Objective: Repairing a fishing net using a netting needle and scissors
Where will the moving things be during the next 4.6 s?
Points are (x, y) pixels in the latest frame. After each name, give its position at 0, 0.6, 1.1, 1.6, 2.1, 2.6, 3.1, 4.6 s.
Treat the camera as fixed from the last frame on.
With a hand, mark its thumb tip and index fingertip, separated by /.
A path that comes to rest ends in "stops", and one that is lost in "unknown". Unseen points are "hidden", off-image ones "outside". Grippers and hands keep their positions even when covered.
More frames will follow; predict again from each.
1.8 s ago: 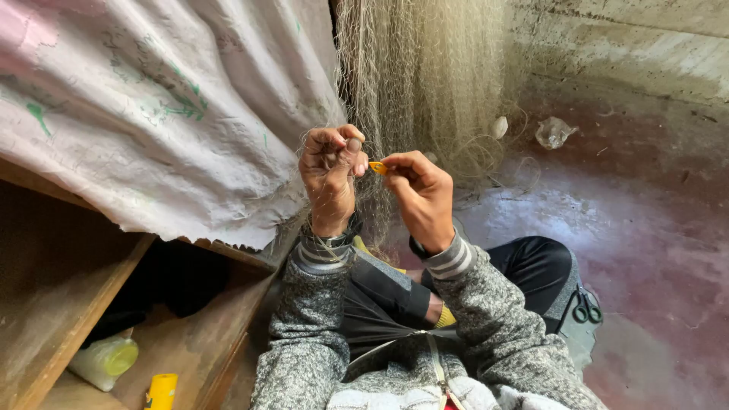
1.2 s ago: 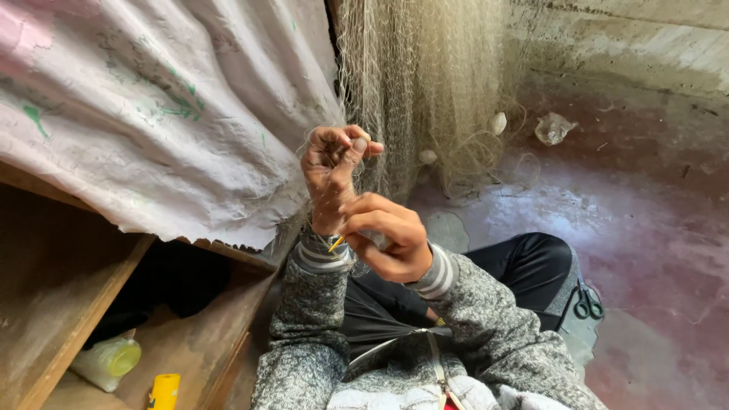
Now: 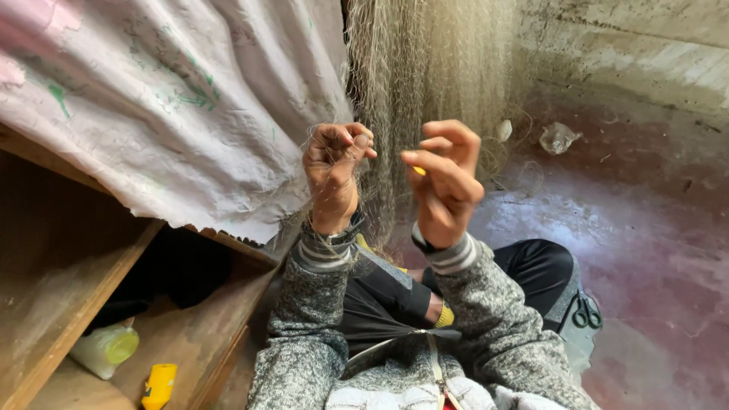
yellow netting needle: (419, 171) (411, 180) (402, 227) (389, 249) (442, 225) (416, 241) (367, 220) (348, 100)
pale mesh fishing net: (413, 102) (408, 107) (413, 107) (416, 107) (418, 107) (415, 107) (410, 106) (400, 71)
left hand: (364, 135)/(348, 144) (359, 130)/(344, 142) (361, 125)/(346, 136) (361, 118)/(345, 128) (347, 120)/(341, 109) (351, 119)/(356, 100) (334, 126)/(338, 118) (320, 106)/(331, 113)
right hand: (411, 169)/(407, 155) (393, 187)/(380, 174) (387, 227)/(373, 223) (389, 242)/(373, 247) (420, 225)/(408, 222) (399, 238)/(385, 233) (365, 225)/(345, 199) (347, 101)/(339, 74)

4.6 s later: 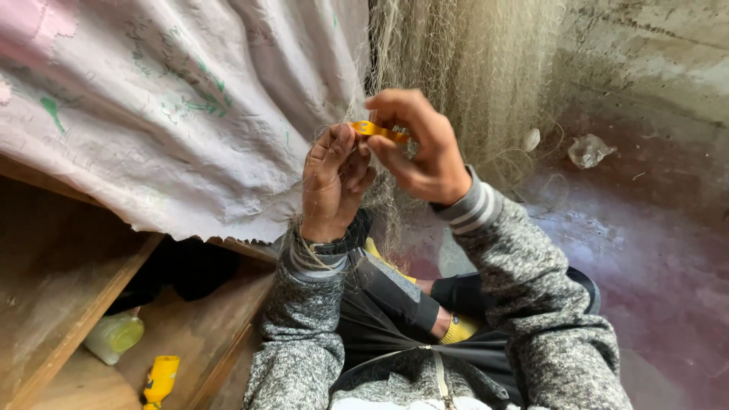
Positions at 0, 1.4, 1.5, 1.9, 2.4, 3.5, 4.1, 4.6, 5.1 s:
yellow netting needle: (378, 131) (495, 176) (502, 188) (499, 238) (455, 220) (458, 165) (414, 190) (388, 163) (390, 164)
pale mesh fishing net: (439, 97) (444, 112) (447, 114) (460, 111) (463, 119) (461, 124) (457, 131) stops
left hand: (345, 130)/(357, 137) (352, 130)/(363, 116) (355, 126)/(368, 115) (379, 119)/(385, 115) (374, 130)/(390, 123) (359, 154)/(367, 136) (337, 162)/(361, 130) (338, 166)/(354, 128) (341, 167)/(355, 136)
right hand: (376, 133)/(370, 102) (455, 181)/(446, 179) (460, 195)/(453, 194) (457, 237)/(446, 234) (423, 218)/(410, 204) (432, 158)/(431, 160) (430, 190)/(416, 188) (407, 162)/(399, 150) (399, 175)/(394, 150)

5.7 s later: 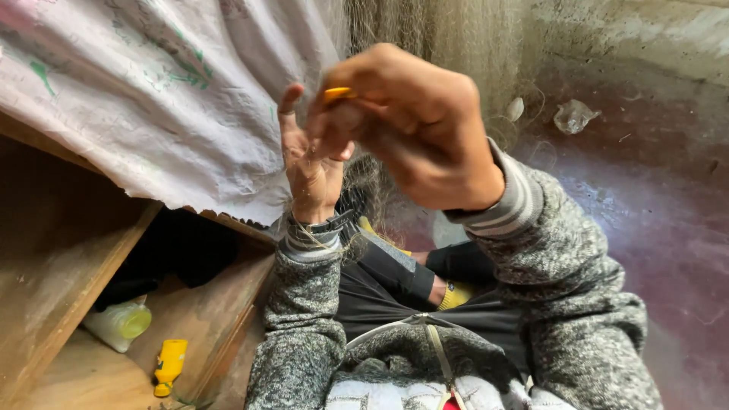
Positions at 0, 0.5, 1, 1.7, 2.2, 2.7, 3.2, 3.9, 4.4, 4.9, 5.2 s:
yellow netting needle: (338, 93) (261, 111) (164, 184) (325, 118) (361, 103) (361, 113) (354, 117) (359, 118) (369, 119) (366, 119) (360, 120)
pale mesh fishing net: (424, 40) (429, 50) (428, 60) (418, 63) (432, 76) (423, 81) (423, 84) stops
left hand: (324, 141)/(296, 87) (323, 131)/(324, 112) (323, 115)/(324, 105) (314, 109)/(316, 106) (317, 112)/(318, 113) (317, 114)/(318, 115) (319, 117)/(321, 119) (321, 115)/(320, 117) (315, 118)/(320, 123) (317, 123)/(321, 125) (318, 123)/(323, 126)
right hand: (339, 107)/(323, 93) (255, 125)/(228, 123) (217, 160)/(185, 161) (390, 129)/(371, 131) (374, 99)/(362, 105) (355, 112)/(343, 115) (343, 119)/(343, 121) (356, 116)/(351, 116) (365, 114)/(358, 118) (358, 114)/(355, 119) (353, 117)/(348, 120)

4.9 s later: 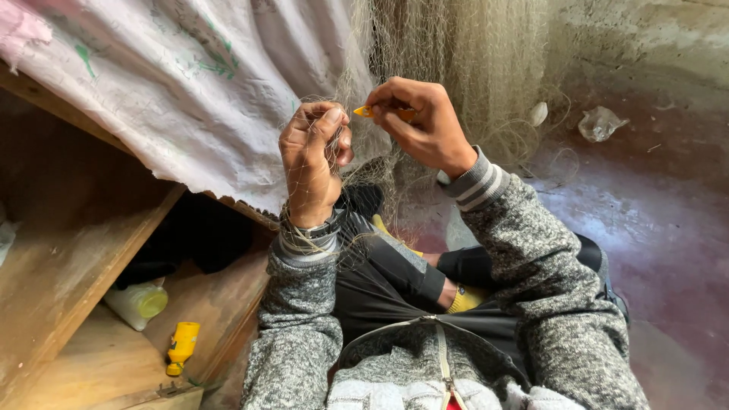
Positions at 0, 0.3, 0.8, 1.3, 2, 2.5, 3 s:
yellow netting needle: (380, 112) (375, 113) (369, 120) (368, 130) (368, 121) (383, 108) (485, 63)
left hand: (333, 113)/(337, 115) (334, 113)/(339, 117) (344, 112)/(348, 114) (360, 113)/(360, 122) (366, 117)/(368, 122) (361, 118)/(361, 127) (327, 112)/(325, 115)
right hand: (374, 107)/(370, 112) (368, 110)/(364, 113) (372, 115)/(359, 113) (385, 108)/(363, 95) (397, 91)/(361, 62) (381, 116)/(373, 108) (469, 86)/(470, 68)

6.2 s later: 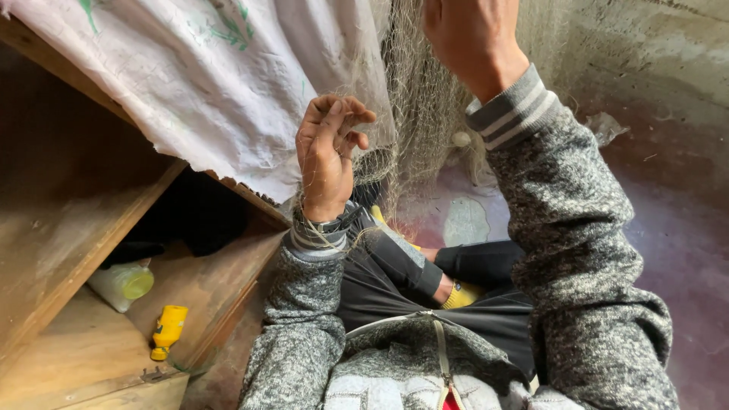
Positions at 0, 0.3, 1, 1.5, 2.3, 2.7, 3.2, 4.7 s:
yellow netting needle: hidden hidden hidden hidden (439, 98) (429, 100) (438, 95) (421, 109)
pale mesh fishing net: (419, 108) (412, 132) (474, 97) (480, 98) (503, 88) (498, 87) (503, 78) (496, 86)
left hand: (341, 105)/(342, 106) (364, 110)/(360, 81) (374, 123)/(377, 118) (383, 118)/(375, 109) (377, 119)/(370, 106) (377, 116)/(371, 107) (376, 116)/(370, 109) (383, 118)/(376, 110)

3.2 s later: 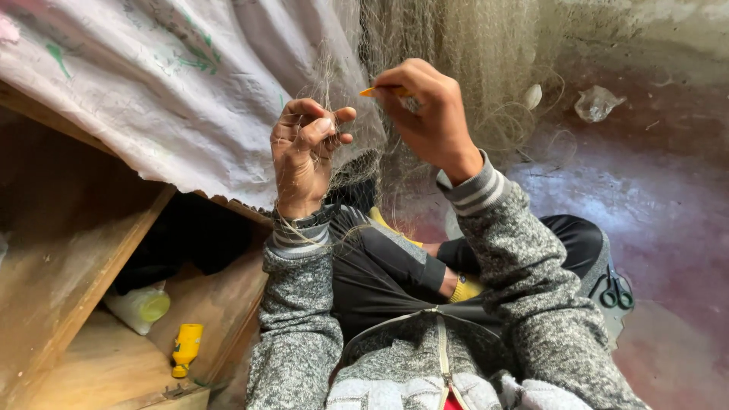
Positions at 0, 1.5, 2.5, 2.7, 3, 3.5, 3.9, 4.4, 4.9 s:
yellow netting needle: (380, 91) (360, 108) (410, 120) (403, 137) (401, 123) (378, 164) (444, 81) (409, 107) (425, 113)
pale mesh fishing net: (442, 66) (436, 76) (439, 84) (437, 87) (434, 88) (428, 90) (428, 54) (428, 69) (415, 80)
left hand: (327, 119)/(320, 114) (333, 121)/(327, 114) (315, 105)/(309, 105) (309, 107)/(305, 105) (309, 109)/(299, 105) (312, 111)/(297, 103) (331, 107)/(313, 94) (318, 99)/(313, 78) (328, 88)/(334, 77)
right hand: (378, 87)/(376, 87) (360, 110)/(347, 96) (398, 139)/(387, 118) (395, 149)/(384, 139) (387, 133)/(368, 111) (374, 169)/(352, 158) (406, 96)/(385, 92) (382, 107)/(360, 105) (430, 118)/(419, 115)

